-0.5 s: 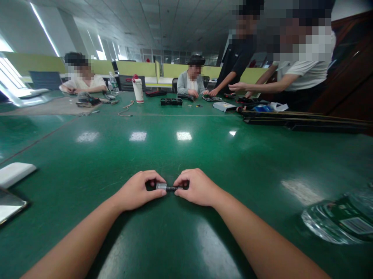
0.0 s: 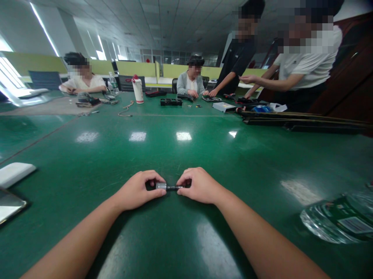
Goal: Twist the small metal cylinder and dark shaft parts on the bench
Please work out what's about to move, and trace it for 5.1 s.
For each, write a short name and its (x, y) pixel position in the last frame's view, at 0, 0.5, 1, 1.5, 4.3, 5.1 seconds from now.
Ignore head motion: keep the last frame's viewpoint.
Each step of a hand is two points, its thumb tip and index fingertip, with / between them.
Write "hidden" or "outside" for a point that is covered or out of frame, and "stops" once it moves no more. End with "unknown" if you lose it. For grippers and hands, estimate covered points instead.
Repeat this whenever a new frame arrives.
black coil spring: (184, 186) (188, 185) (189, 184) (177, 187) stops
left hand: (166, 191)/(166, 186) (165, 192)/(166, 187) (166, 192)/(166, 187) (166, 193)/(166, 186) (178, 228)/(183, 217) (166, 172)/(160, 180)
right hand: (179, 192)/(176, 188) (183, 192)/(181, 188) (183, 191)/(181, 188) (169, 192)/(167, 188) (173, 192)/(167, 185) (173, 193)/(168, 185)

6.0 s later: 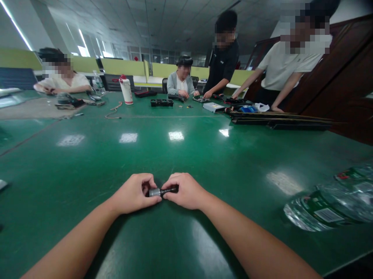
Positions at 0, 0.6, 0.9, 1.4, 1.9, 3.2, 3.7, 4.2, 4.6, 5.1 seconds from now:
black coil spring: (171, 190) (170, 192) (171, 191) (170, 192) (180, 188) (172, 192) (172, 192) (172, 192) (173, 191) (176, 189)
right hand: (165, 196)/(161, 192) (165, 197)/(162, 193) (165, 197)/(162, 194) (168, 198)/(164, 194) (175, 195)/(172, 192) (169, 197)/(164, 191) (167, 197)/(163, 192) (169, 198)/(165, 194) (170, 197)/(166, 193) (172, 194)/(170, 191)

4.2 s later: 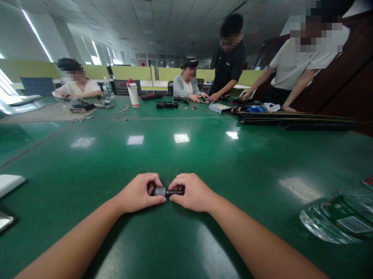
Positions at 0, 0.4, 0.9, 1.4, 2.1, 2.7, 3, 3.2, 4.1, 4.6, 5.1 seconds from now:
black coil spring: (175, 192) (177, 191) (180, 189) (182, 187) (189, 184) (178, 189) (177, 189) (177, 190) (178, 191) (181, 190) (184, 188)
right hand: (172, 198)/(169, 194) (173, 198)/(170, 193) (175, 194)/(173, 191) (177, 193)/(176, 189) (184, 190)/(181, 186) (173, 195)/(168, 187) (172, 194)/(168, 190) (171, 195)/(166, 190) (174, 196)/(170, 192) (177, 194)/(173, 191) (179, 192)/(176, 190)

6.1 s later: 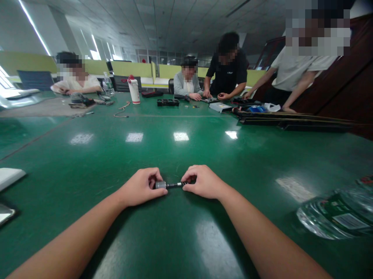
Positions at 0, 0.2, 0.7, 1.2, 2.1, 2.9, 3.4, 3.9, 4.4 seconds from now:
black coil spring: (189, 181) (181, 185) (181, 186) (179, 187) (178, 187) (181, 186) (184, 184) (186, 183) (191, 179)
right hand: (184, 187)/(181, 184) (177, 189)/(170, 181) (175, 190)/(169, 185) (175, 191)/(169, 187) (174, 191)/(170, 188) (177, 191)/(174, 187) (179, 189)/(176, 186) (182, 188)/(178, 185) (186, 185)/(183, 181)

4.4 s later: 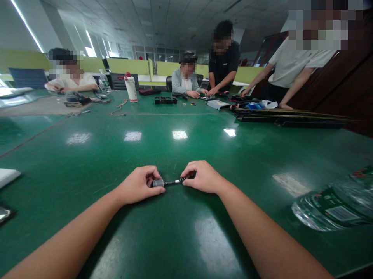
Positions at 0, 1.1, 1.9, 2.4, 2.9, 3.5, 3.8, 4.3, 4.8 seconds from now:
black coil spring: (188, 177) (177, 182) (176, 184) (177, 183) (178, 184) (179, 183) (181, 182) (182, 181) (184, 180)
right hand: (184, 182)/(181, 179) (172, 187)/(167, 183) (170, 188)/(167, 185) (171, 188)/(169, 185) (173, 190)/(170, 185) (175, 188)/(172, 185) (177, 187)/(173, 184) (177, 186)/(174, 183) (179, 185)/(176, 182)

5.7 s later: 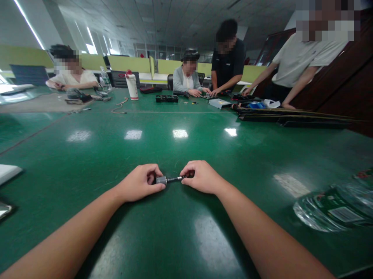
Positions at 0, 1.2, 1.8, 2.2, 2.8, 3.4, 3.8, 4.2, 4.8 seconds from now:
black coil spring: (188, 176) (177, 182) (178, 183) (178, 183) (180, 182) (183, 181) (186, 178) (189, 174) (182, 179)
right hand: (182, 182)/(179, 179) (171, 187)/(168, 183) (172, 188)/(169, 185) (175, 187)/(171, 184) (174, 187)/(173, 184) (178, 187)/(176, 184) (181, 183)/(179, 181) (186, 179)/(183, 177) (178, 184)/(172, 177)

